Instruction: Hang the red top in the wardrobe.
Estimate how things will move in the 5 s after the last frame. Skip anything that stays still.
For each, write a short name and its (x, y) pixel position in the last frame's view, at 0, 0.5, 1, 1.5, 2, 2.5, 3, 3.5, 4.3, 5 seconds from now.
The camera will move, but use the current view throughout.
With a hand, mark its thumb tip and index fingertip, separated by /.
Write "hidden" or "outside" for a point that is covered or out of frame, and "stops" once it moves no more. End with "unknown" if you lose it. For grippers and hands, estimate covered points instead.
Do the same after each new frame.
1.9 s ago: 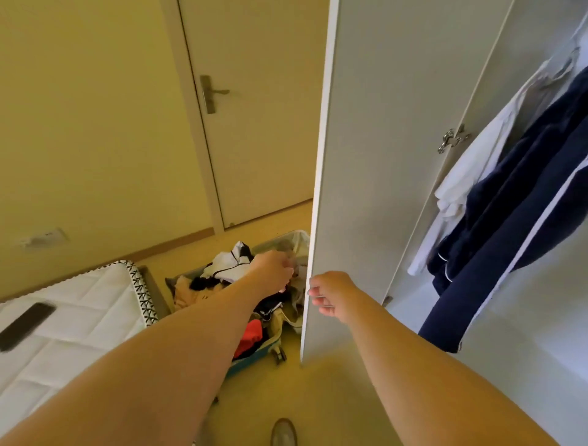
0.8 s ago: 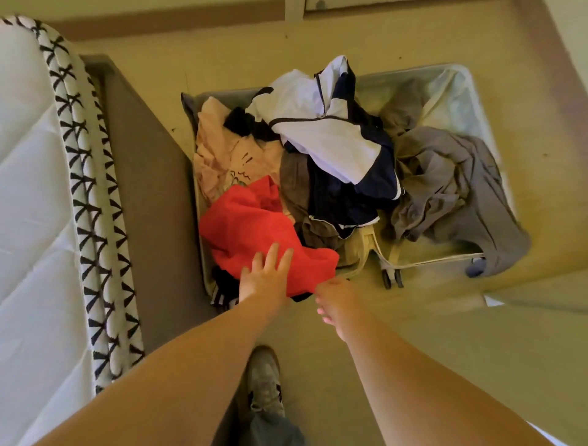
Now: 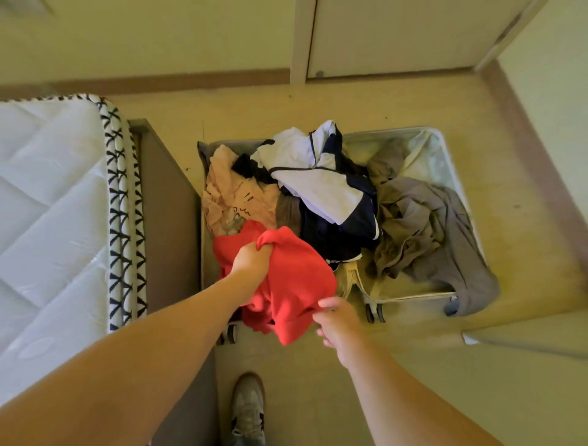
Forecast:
red polo shirt: (287, 280) (416, 329) hidden hidden hidden hidden hidden hidden hidden hidden
left hand: (268, 240)/(270, 248) (482, 201)/(453, 227) unknown
right hand: (318, 318)/(316, 305) outside/(493, 346) unknown

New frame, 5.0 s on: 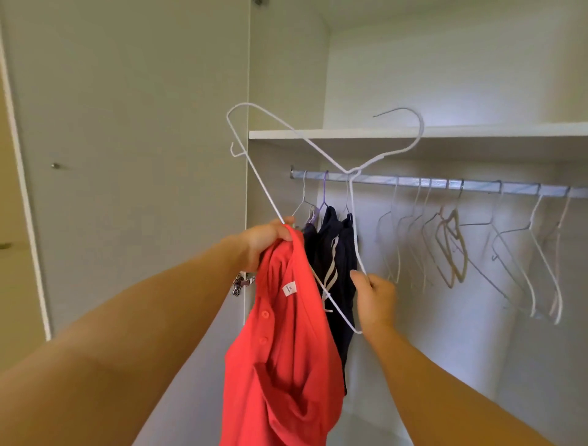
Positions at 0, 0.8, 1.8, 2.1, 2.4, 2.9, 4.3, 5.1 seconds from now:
red polo shirt: (283, 354) (214, 349) (242, 361) (255, 362) (249, 355) (235, 339) (233, 374) (280, 377)
white wire hanger: (312, 202) (312, 263) (305, 305) (319, 298) (314, 255) (302, 223) (247, 267) (286, 257)
left hand: (290, 240)/(299, 228) (213, 226)/(215, 234) (285, 259)/(282, 252) (275, 257)/(278, 251) (269, 224)/(266, 217) (257, 205)/(259, 202) (243, 252)/(213, 261) (274, 256)/(253, 264)
right hand: (352, 274)/(369, 293) (343, 232)/(325, 253) (288, 268)/(294, 284) (311, 252)/(315, 260) (339, 261)/(342, 272) (283, 337)/(300, 304) (330, 278)/(330, 275) (314, 241)/(318, 272)

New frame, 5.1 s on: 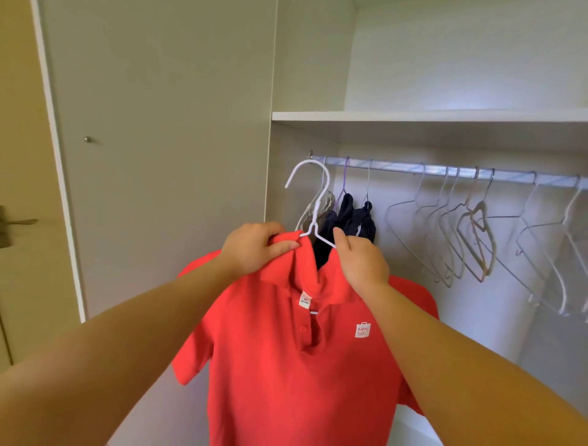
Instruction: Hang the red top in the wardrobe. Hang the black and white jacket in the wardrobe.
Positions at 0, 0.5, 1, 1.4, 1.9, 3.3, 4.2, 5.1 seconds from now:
red polo shirt: (303, 359) (307, 360) (325, 370) (418, 406) (449, 357) (368, 265) (379, 285) hidden
white wire hanger: (314, 241) (313, 245) (353, 260) (420, 292) (440, 256) (377, 193) (394, 208) hidden
left hand: (299, 240)/(277, 246) (285, 241)/(276, 245) (322, 260)/(320, 259) (342, 256)/(359, 262) (366, 248)/(380, 250) (359, 205)/(362, 208) (241, 355)/(246, 353) outside
right hand: (340, 226)/(343, 258) (373, 236)/(380, 260) (367, 265)/(378, 286) (453, 313)/(455, 321) (431, 273)/(423, 273) (380, 213)/(379, 212) (264, 363)/(264, 366) outside

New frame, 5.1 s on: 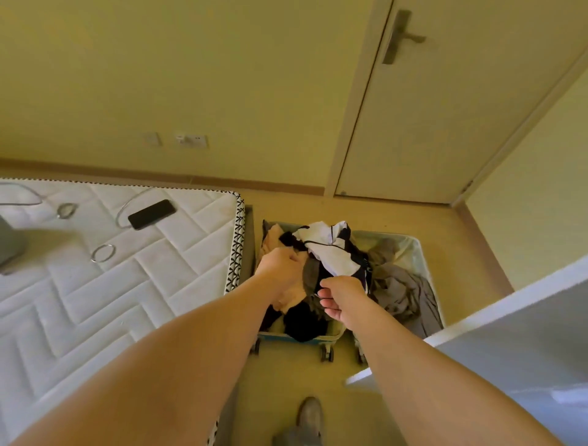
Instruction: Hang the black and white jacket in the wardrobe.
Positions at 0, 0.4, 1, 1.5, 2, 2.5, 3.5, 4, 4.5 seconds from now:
black and white zip jacket: (331, 250) (331, 250) (331, 250) (331, 248) (328, 244) (330, 225) (335, 155) (338, 138) (340, 131)
left hand: (293, 264)/(300, 270) (299, 229)/(303, 233) (305, 242)/(307, 247) (324, 260)/(321, 257) (316, 250)/(315, 251) (313, 208)/(317, 209) (351, 101)/(354, 77) (372, 39)/(373, 36) (345, 80)/(339, 77)
right hand: (323, 286)/(320, 289) (324, 249)/(320, 251) (332, 257)/(332, 254) (334, 269)/(342, 261) (340, 253)/(335, 256) (336, 217)/(333, 241) (357, 76)/(359, 67) (378, 28)/(380, 11) outside

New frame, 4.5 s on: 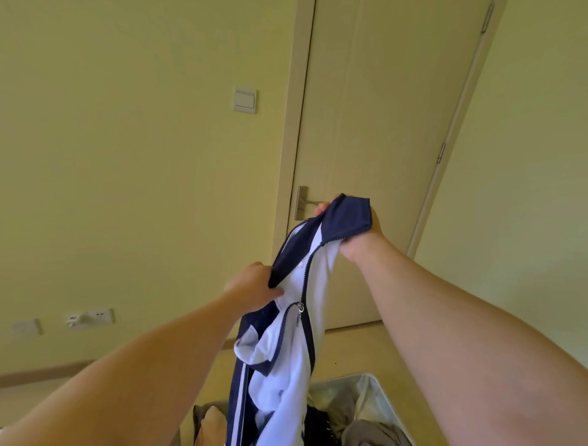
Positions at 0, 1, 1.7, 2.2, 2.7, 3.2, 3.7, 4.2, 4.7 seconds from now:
black and white zip jacket: (285, 336) (304, 378) outside hidden hidden outside outside hidden hidden
left hand: (280, 286)/(272, 280) (291, 243)/(289, 256) outside unknown
right hand: (337, 209)/(331, 208) (360, 256)/(355, 259) outside unknown

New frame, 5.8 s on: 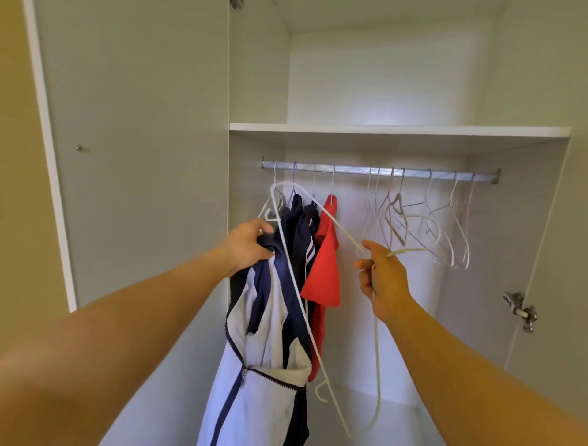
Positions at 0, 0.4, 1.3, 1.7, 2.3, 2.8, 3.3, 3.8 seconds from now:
black and white zip jacket: (262, 354) (282, 358) (223, 345) (232, 336) (266, 329) (262, 314) (249, 310) (245, 322)
white wire hanger: (335, 276) (340, 297) (341, 293) (315, 290) (324, 247) (320, 218) (272, 216) (267, 228)
left hand: (270, 253)/(276, 233) (291, 240)/(300, 222) (227, 231)/(238, 238) (281, 237)/(282, 241) (284, 222)/(274, 216) (275, 193)/(274, 186) (220, 206)/(225, 205) (217, 220)/(224, 225)
right hand: (366, 247)/(356, 244) (299, 273)/(304, 261) (356, 261)/(354, 275) (308, 263)/(310, 275) (348, 247)/(357, 257) (334, 314)/(337, 314) (348, 274)/(343, 275) (351, 281)/(343, 281)

